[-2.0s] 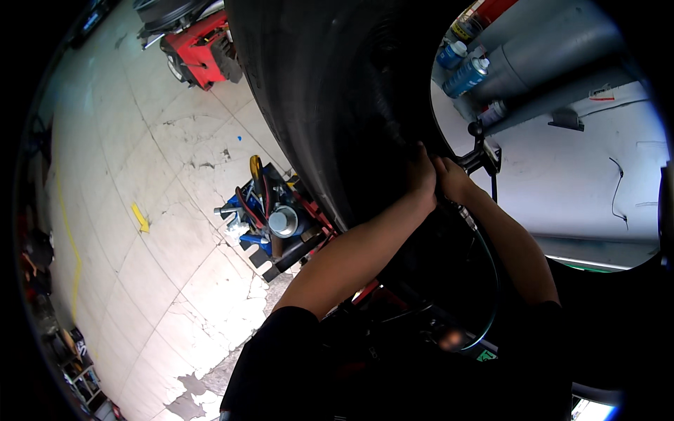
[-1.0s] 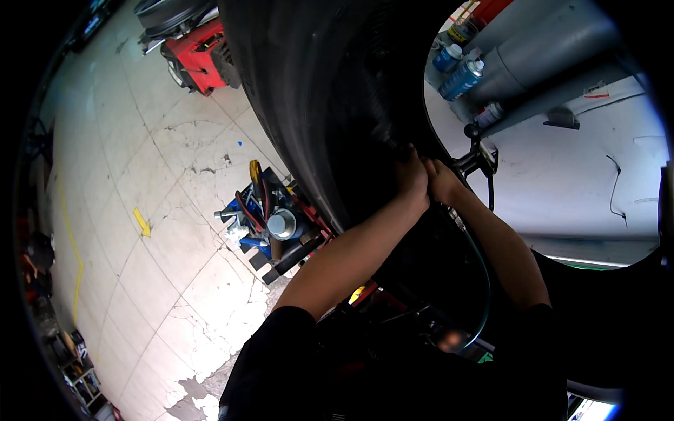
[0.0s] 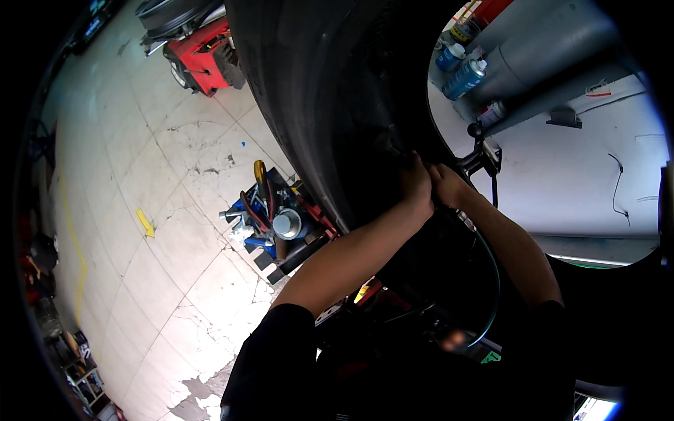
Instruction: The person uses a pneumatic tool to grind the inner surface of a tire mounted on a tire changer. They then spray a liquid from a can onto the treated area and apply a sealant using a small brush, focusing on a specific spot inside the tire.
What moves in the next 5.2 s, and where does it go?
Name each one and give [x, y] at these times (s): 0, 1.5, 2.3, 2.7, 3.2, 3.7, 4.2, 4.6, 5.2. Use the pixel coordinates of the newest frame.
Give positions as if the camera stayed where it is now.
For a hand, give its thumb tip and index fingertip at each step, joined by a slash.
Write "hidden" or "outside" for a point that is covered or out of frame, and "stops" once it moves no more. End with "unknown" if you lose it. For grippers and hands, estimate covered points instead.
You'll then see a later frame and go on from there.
pneumatic grinder with air hose: [424, 176] [432, 177] [436, 186] [430, 192] [424, 186] [431, 183] [440, 192] [460, 198] [445, 188]
left hand: [416, 156]/[413, 161] [421, 155]/[421, 160] [429, 162]/[429, 165] [427, 164]/[429, 168] [426, 163]/[425, 167] [426, 157]/[427, 164] [443, 171]/[447, 176] [503, 254]/[504, 241] [429, 255]/[428, 242]
right hand: [427, 167]/[428, 180] [434, 170]/[433, 180] [442, 177]/[441, 183] [440, 175]/[438, 190] [436, 173]/[433, 186] [439, 168]/[436, 177] [456, 179]/[449, 192] [483, 200]/[491, 184] [403, 168]/[410, 146]

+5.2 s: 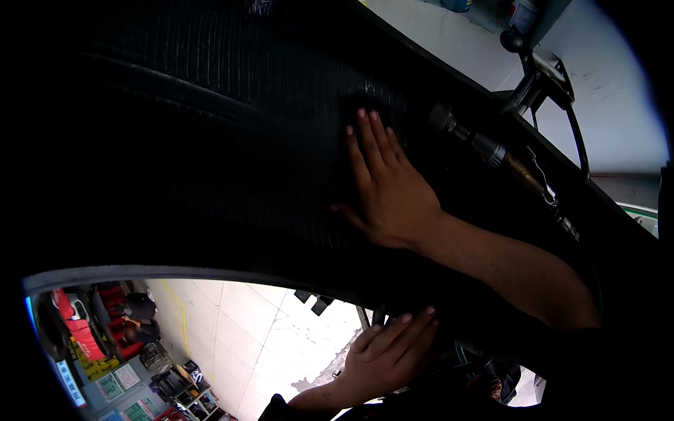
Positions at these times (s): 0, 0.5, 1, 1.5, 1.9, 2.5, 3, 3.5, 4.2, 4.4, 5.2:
pneumatic grinder with air hose: [495, 156] [495, 156] [495, 156] [495, 156] [495, 156] [495, 156] [495, 156] [495, 156] [502, 155] [502, 159] [484, 183]
left hand: [430, 349]/[429, 326] [424, 302]/[426, 274] [412, 266]/[431, 246] [406, 252]/[429, 234] [405, 257]/[427, 240] [410, 268]/[432, 251] [404, 274]/[425, 255] [411, 289]/[429, 269] [461, 409]/[475, 364] [530, 204]/[517, 192] [468, 169]/[475, 171]
right hand: [348, 198]/[347, 145] [361, 174]/[347, 130] [369, 157]/[355, 123] [379, 132]/[373, 106] [388, 131]/[372, 89] [387, 134]/[373, 95] [385, 132]/[372, 91] [386, 132]/[377, 84] [553, 180]/[570, 173] [573, 205]/[589, 174] [526, 279]/[506, 247]

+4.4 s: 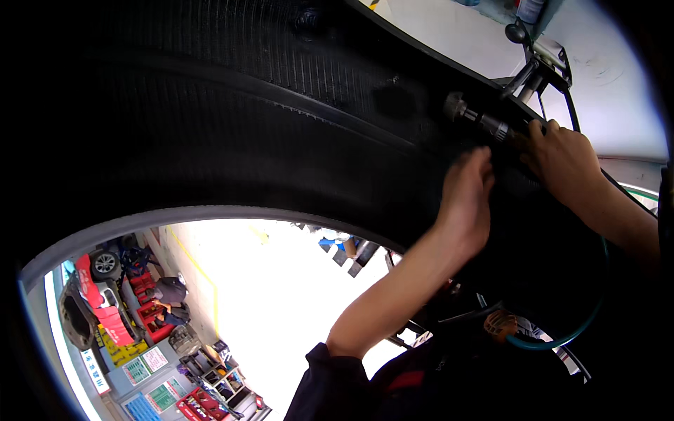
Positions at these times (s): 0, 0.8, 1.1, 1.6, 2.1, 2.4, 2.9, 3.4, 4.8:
pneumatic grinder with air hose: [503, 133] [487, 149] [490, 136] [483, 160] [462, 155] [460, 148] [462, 149] [460, 149] [448, 151]
left hand: [488, 151]/[490, 149] [449, 135]/[461, 137] [433, 132]/[451, 130] [385, 197]/[395, 193] [375, 191]/[384, 189] [373, 185]/[383, 181] [367, 184]/[372, 180] [365, 187]/[369, 187] [357, 181]/[364, 185]
right hand: [538, 158]/[550, 136] [490, 191]/[481, 178] [477, 157]/[475, 136] [423, 222]/[431, 210] [381, 208]/[410, 208] [373, 203]/[401, 201] [374, 199]/[398, 193] [377, 199]/[399, 197] [363, 199]/[389, 192]

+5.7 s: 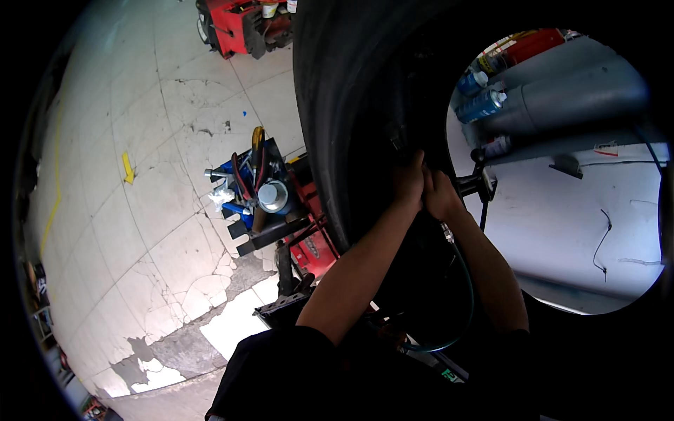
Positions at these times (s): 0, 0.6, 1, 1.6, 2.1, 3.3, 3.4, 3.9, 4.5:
pneumatic grinder with air hose: [420, 182] [425, 185] [424, 181] [429, 186] [427, 188] [428, 196] [425, 192] [437, 199] [427, 178]
left hand: [422, 156]/[421, 158] [428, 152]/[428, 157] [429, 154]/[429, 157] [434, 155]/[435, 159] [431, 155]/[431, 157] [436, 163]/[438, 166] [433, 155]/[434, 158] [444, 161]/[445, 166] [447, 149]/[448, 153]
right hand: [424, 168]/[420, 173] [431, 167]/[427, 173] [430, 166]/[426, 171] [438, 167]/[434, 176] [435, 170]/[431, 177] [440, 176]/[435, 176] [436, 170]/[431, 171] [450, 175]/[445, 180] [449, 163]/[444, 167]

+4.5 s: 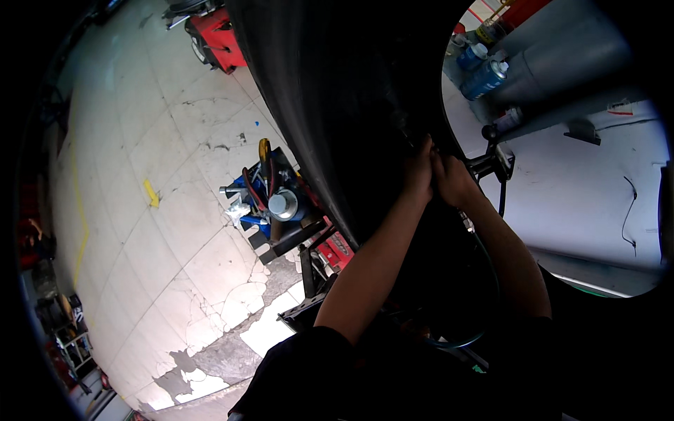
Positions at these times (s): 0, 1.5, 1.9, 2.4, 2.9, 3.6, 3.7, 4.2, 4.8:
pneumatic grinder with air hose: [432, 168] [469, 210] stops
tall blue spray can with red straw: [484, 80] [484, 80] [484, 80] [484, 80] [475, 77] [582, 86] [589, 123] [441, 187] [429, 175]
left hand: [431, 141]/[434, 144] [397, 276]/[368, 236] [401, 275]/[373, 237] [381, 276]/[354, 238] [362, 285]/[348, 264] [360, 307]/[350, 293] [362, 311]/[354, 297] [357, 327]/[348, 311] [360, 317]/[350, 300]
right hand: [434, 156]/[434, 159] [405, 173]/[409, 131] unknown

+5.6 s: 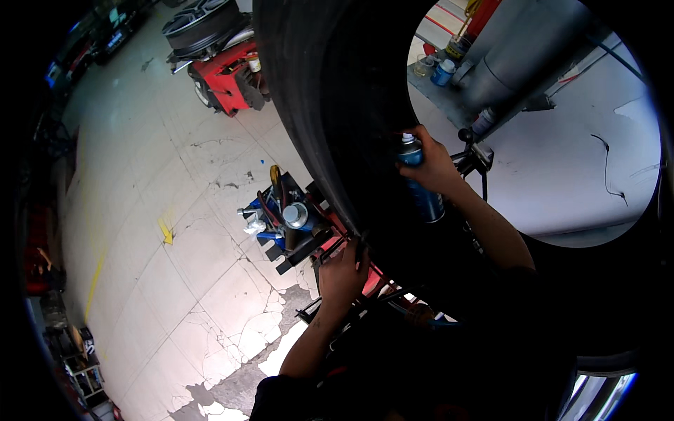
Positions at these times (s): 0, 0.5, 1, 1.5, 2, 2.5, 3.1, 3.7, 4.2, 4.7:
tall blue spray can with red straw: [420, 180] [419, 176] [418, 187] [422, 187] [419, 191] [418, 196] [414, 210] [410, 209] stops
right hand: [402, 168]/[407, 136] [405, 163]/[410, 132] [400, 176]/[403, 143] [404, 172]/[406, 141] [404, 174]/[412, 143] [401, 178]/[408, 147] [394, 191]/[412, 160] [392, 187]/[410, 159] [391, 181]/[410, 154] [392, 182]/[409, 153]

